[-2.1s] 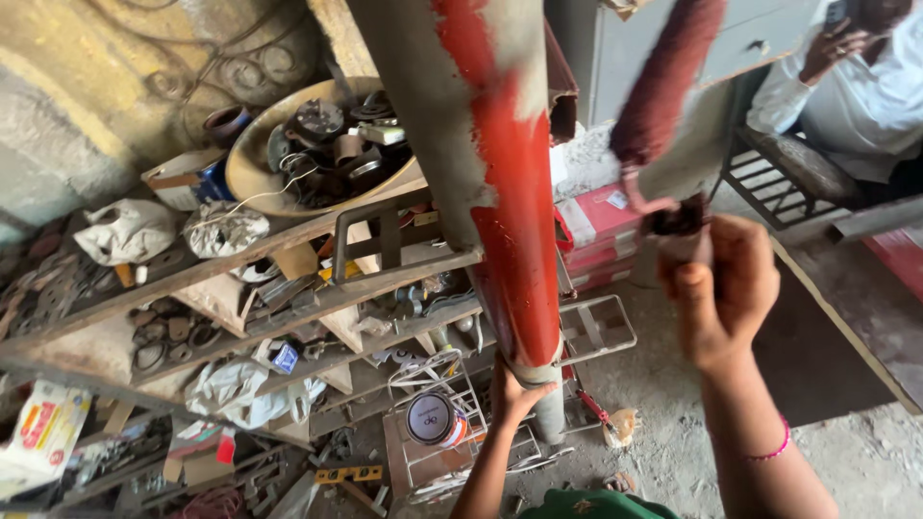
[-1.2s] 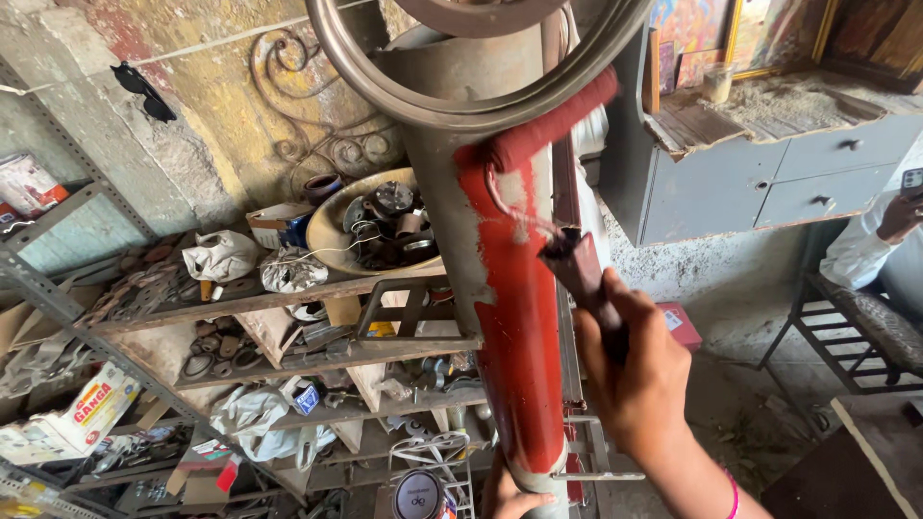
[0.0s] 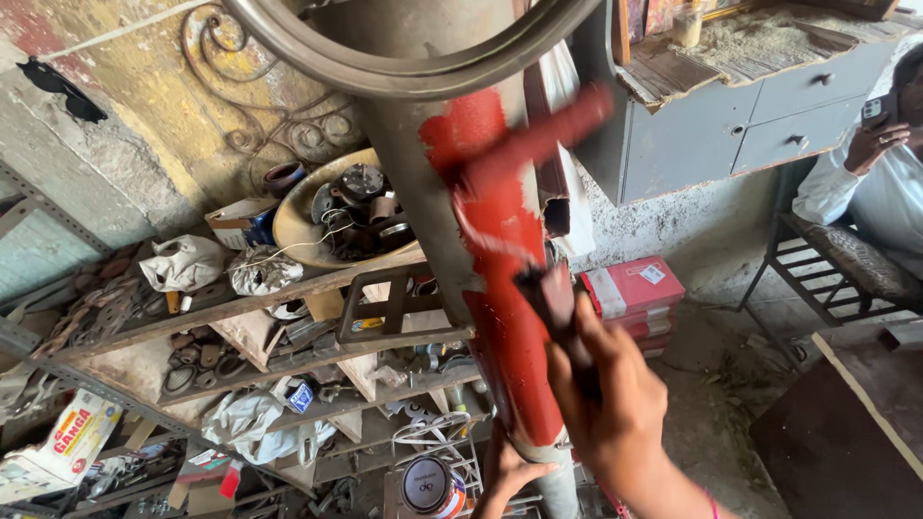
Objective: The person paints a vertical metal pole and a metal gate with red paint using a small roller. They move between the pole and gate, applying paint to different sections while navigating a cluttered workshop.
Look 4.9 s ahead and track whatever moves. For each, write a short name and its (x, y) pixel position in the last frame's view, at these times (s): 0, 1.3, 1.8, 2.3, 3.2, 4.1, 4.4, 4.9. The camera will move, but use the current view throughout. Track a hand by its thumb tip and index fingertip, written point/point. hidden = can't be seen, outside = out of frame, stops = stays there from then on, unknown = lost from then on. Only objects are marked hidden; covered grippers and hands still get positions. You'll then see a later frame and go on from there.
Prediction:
small red paint roller: (531, 262) (556, 288) (574, 249) (570, 204) (580, 202) (597, 175) (631, 213) (615, 206)
left hand: (555, 467)/(520, 406) (570, 448)/(519, 390) (587, 447)/(526, 399) (575, 488)/(523, 431) (403, 199)/(386, 138) (397, 207)/(385, 149) (395, 206)/(381, 147) (387, 213)/(375, 151)
right hand: (549, 344)/(584, 309) (586, 345)/(612, 310) (613, 316)/(634, 287) (637, 288)/(656, 264) (650, 261)/(657, 228) (664, 239)/(673, 194) (701, 258)/(709, 215) (681, 242)/(672, 206)

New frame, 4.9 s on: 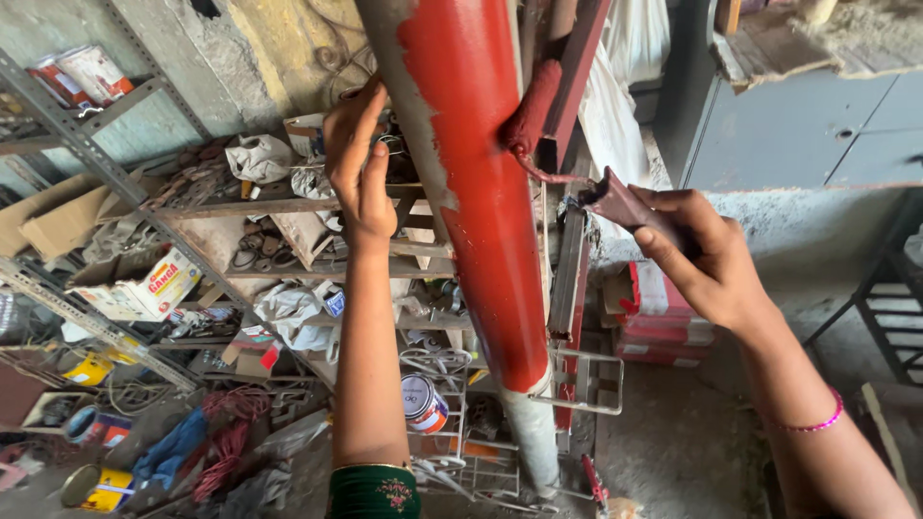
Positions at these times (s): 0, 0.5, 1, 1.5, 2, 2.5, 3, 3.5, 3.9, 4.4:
small red paint roller: (588, 185) (599, 160) (595, 152) (591, 148) (594, 156) (588, 269) (472, 272) (328, 248) (378, 233) (340, 270)
left hand: (379, 143)/(382, 90) (375, 136)/(379, 84) (377, 133)/(378, 84) (376, 135)/(377, 81) (376, 136)/(375, 81) (338, 124)/(333, 117) (331, 144)/(313, 106) (336, 159)/(316, 118) (338, 165)/(332, 141) (344, 167)/(342, 143)
right hand: (636, 229)/(640, 195) (649, 189)/(645, 167) (655, 195)/(657, 171) (652, 197)/(655, 173) (649, 201)/(660, 172) (619, 325)/(642, 299) (465, 331)/(494, 313) (316, 301)/(331, 298) (365, 244)/(396, 221) (328, 324)/(341, 317)

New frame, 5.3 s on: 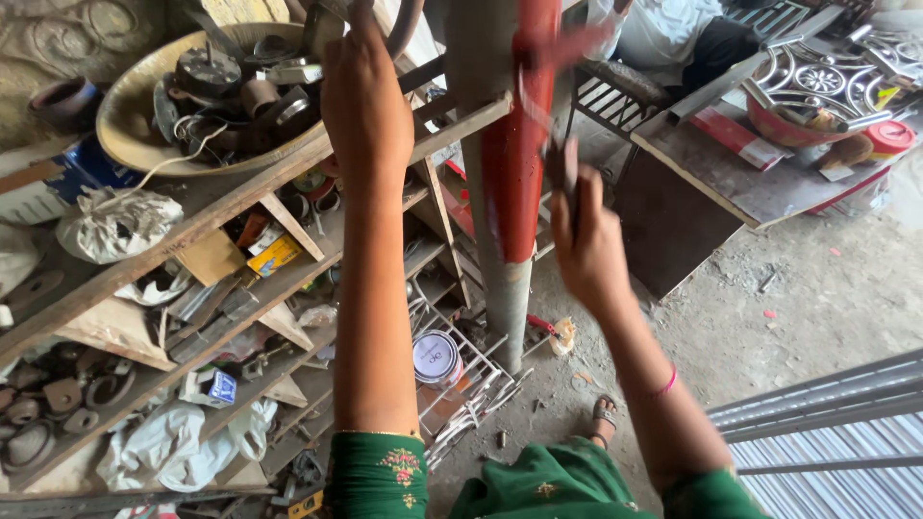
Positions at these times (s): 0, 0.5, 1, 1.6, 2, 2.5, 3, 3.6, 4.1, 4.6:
small red paint roller: (552, 140) (546, 327) (556, 335) (525, 321) (528, 317) (531, 318) (525, 326) (513, 321) (506, 330) (506, 331)
right hand: (559, 198)/(572, 174) (558, 359)/(567, 349) (570, 372)/(580, 353) (532, 354)/(537, 343) (530, 343)/(537, 331) (530, 340)/(541, 336) (524, 351)/(534, 346) (506, 346)/(517, 343) (493, 358)/(505, 361) (494, 359)/(506, 361)

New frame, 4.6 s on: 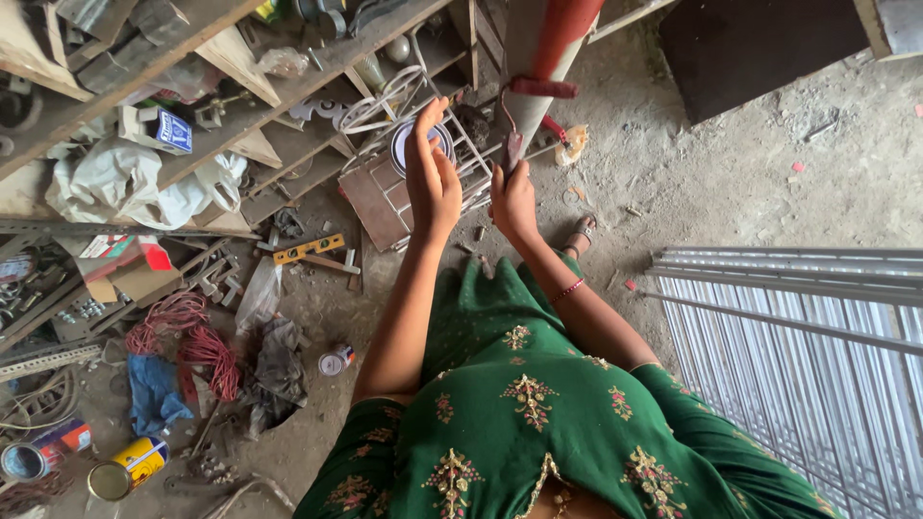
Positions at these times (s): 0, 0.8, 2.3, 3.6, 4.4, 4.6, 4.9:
small red paint roller: (515, 131) (531, 162) (549, 87) (561, 173) (557, 114) (552, 105) (559, 105)
left hand: (436, 151)/(433, 102) (436, 146)/(433, 95) (402, 142)/(390, 92) (407, 136)/(402, 87) (437, 131)/(439, 87) stops
right hand: (492, 163)/(506, 167) (541, 190)/(556, 175) (575, 98)/(590, 87) (577, 197)/(589, 182) (557, 147)/(550, 140) (549, 143)/(543, 133) (561, 138)/(553, 131)

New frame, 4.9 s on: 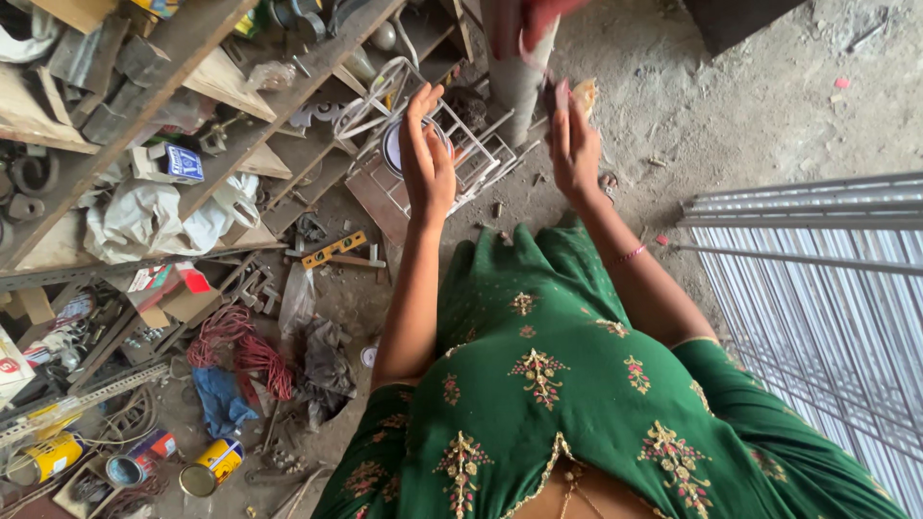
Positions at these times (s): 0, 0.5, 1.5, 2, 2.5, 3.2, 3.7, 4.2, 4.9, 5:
small red paint roller: (554, 79) (553, 79) (553, 71) (545, 80) (501, 106) (553, 94) (540, 105) (561, 64) (558, 68) (564, 47)
left hand: (432, 134)/(427, 87) (443, 133)/(442, 86) (437, 132)/(434, 87) (444, 135)/(446, 91) (436, 137)/(434, 98) (448, 128)/(448, 85) (455, 126)/(456, 81) (440, 141)/(439, 101) (451, 137)/(452, 96) (448, 139)/(450, 97)
right hand: (560, 115)/(552, 107) (559, 109)/(538, 110) (570, 99)/(530, 126) (562, 103)/(526, 135) (526, 126)/(504, 163) (572, 111)/(540, 147) (562, 118)/(528, 152) (576, 88)/(542, 124) (574, 90)/(539, 125) (581, 65)/(545, 102)

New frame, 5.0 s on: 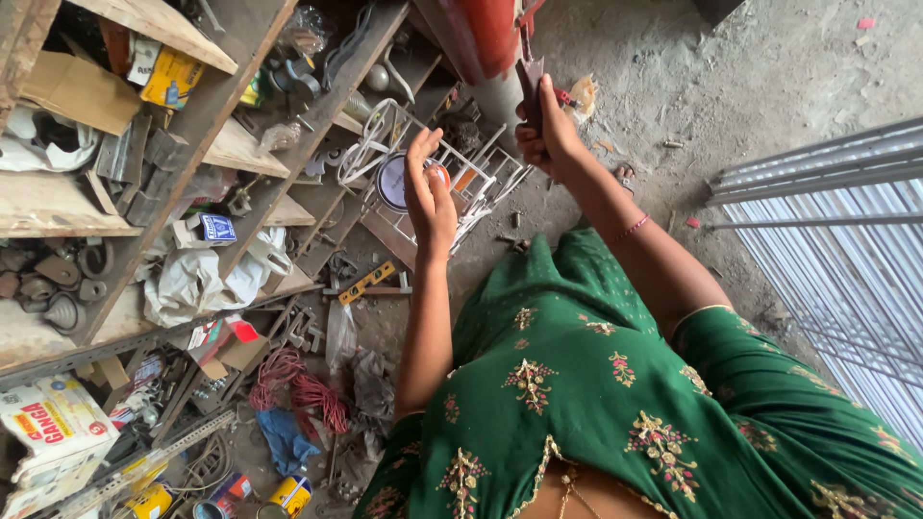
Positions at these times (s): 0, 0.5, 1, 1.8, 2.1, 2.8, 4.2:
small red paint roller: (529, 63) (502, 136) (527, 91) (524, 73) (519, 62) (750, 79) outside
left hand: (432, 170)/(426, 133) (425, 160)/(418, 126) (388, 133)/(369, 99) (439, 109)/(420, 75) (427, 109)/(410, 97) (581, 89)/(577, 83) outside
right hand: (549, 76)/(523, 117) (526, 148)/(499, 183) (542, 100)/(518, 144) (542, 93)/(527, 137) (535, 83)/(525, 131) (770, 98)/(719, 131) outside

